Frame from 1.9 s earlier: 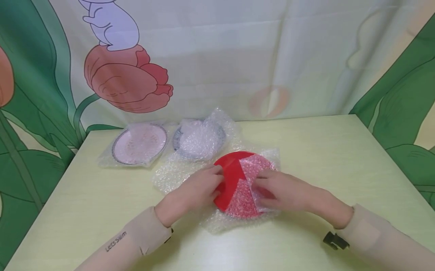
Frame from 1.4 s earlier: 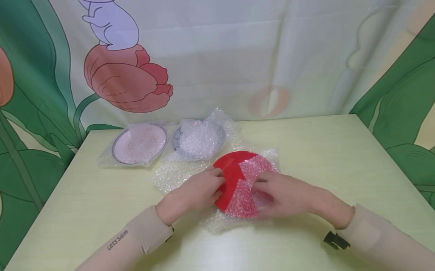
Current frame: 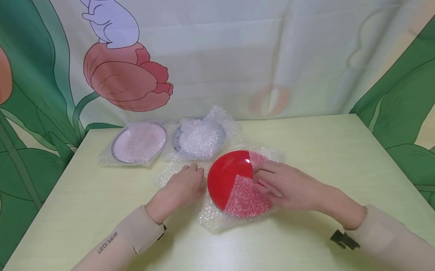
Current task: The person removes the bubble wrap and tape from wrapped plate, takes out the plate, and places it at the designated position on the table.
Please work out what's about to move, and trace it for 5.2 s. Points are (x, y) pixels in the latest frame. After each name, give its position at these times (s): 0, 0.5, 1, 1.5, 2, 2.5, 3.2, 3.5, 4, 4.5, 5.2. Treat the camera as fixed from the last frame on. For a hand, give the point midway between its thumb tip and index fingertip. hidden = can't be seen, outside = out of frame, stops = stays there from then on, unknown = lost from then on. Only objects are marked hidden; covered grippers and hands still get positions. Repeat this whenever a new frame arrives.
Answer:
right hand: (250, 185) (252, 184) (254, 183) (257, 183) (264, 183) (267, 185) (265, 184) (266, 184) (265, 189) stops

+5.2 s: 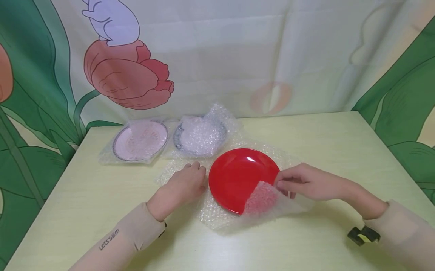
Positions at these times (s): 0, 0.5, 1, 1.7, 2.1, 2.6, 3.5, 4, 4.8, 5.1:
right hand: (267, 187) (270, 202) (275, 205) (276, 206) (274, 206) (275, 206) (267, 166) stops

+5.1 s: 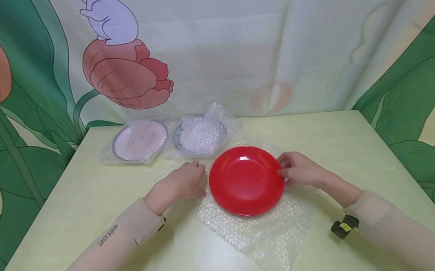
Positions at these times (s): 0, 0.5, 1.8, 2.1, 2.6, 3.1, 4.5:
red plate: (247, 181) (258, 170) (318, 136) (326, 136) (331, 135) stops
right hand: (264, 166) (274, 158) (329, 143) (338, 144) (342, 143) (343, 144) (280, 155)

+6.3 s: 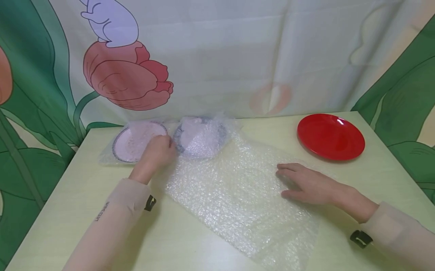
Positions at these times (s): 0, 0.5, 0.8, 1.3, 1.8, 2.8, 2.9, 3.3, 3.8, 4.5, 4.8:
clear bubble wrap sheet: (247, 195) (253, 196) (258, 197) (258, 197) (258, 197) (258, 197) (258, 197) (258, 197) (252, 195) (251, 196) (247, 196)
bubble-wrapped plate with blue patterned rim: (200, 139) (200, 140) (204, 142) (203, 143) (203, 143) (187, 137) (184, 136) (171, 133) (168, 134) (183, 142) (195, 150)
left hand: (173, 145) (174, 147) (176, 147) (178, 149) (179, 150) (161, 138) (159, 137) (146, 132) (142, 134) (156, 139) (166, 143)
right hand: (268, 179) (275, 180) (280, 181) unknown

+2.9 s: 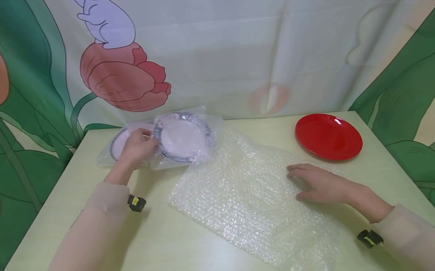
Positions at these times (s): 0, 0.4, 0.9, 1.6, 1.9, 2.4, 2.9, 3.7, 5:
clear bubble wrap sheet: (256, 197) (256, 197) (250, 196) (250, 197) (245, 197) (240, 196) (238, 195) (235, 193) (234, 193)
bubble-wrapped plate with blue patterned rim: (182, 137) (169, 134) (166, 136) (181, 143) (193, 151) (205, 161) (214, 166) (225, 171) (230, 173)
left hand: (157, 138) (144, 133) (140, 135) (154, 140) (164, 145) (175, 151) (184, 155) (193, 163) (195, 164)

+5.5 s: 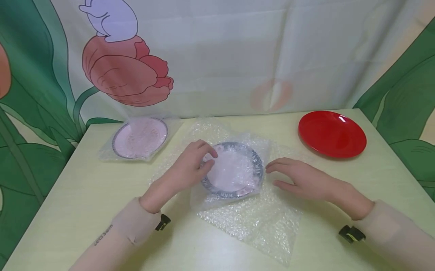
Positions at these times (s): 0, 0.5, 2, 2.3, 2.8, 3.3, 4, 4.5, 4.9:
left hand: (210, 157) (225, 170) (237, 177) (239, 177) (238, 180) (242, 179) (238, 181) (236, 185) (235, 184)
right hand: (260, 174) (250, 171) (246, 173) stops

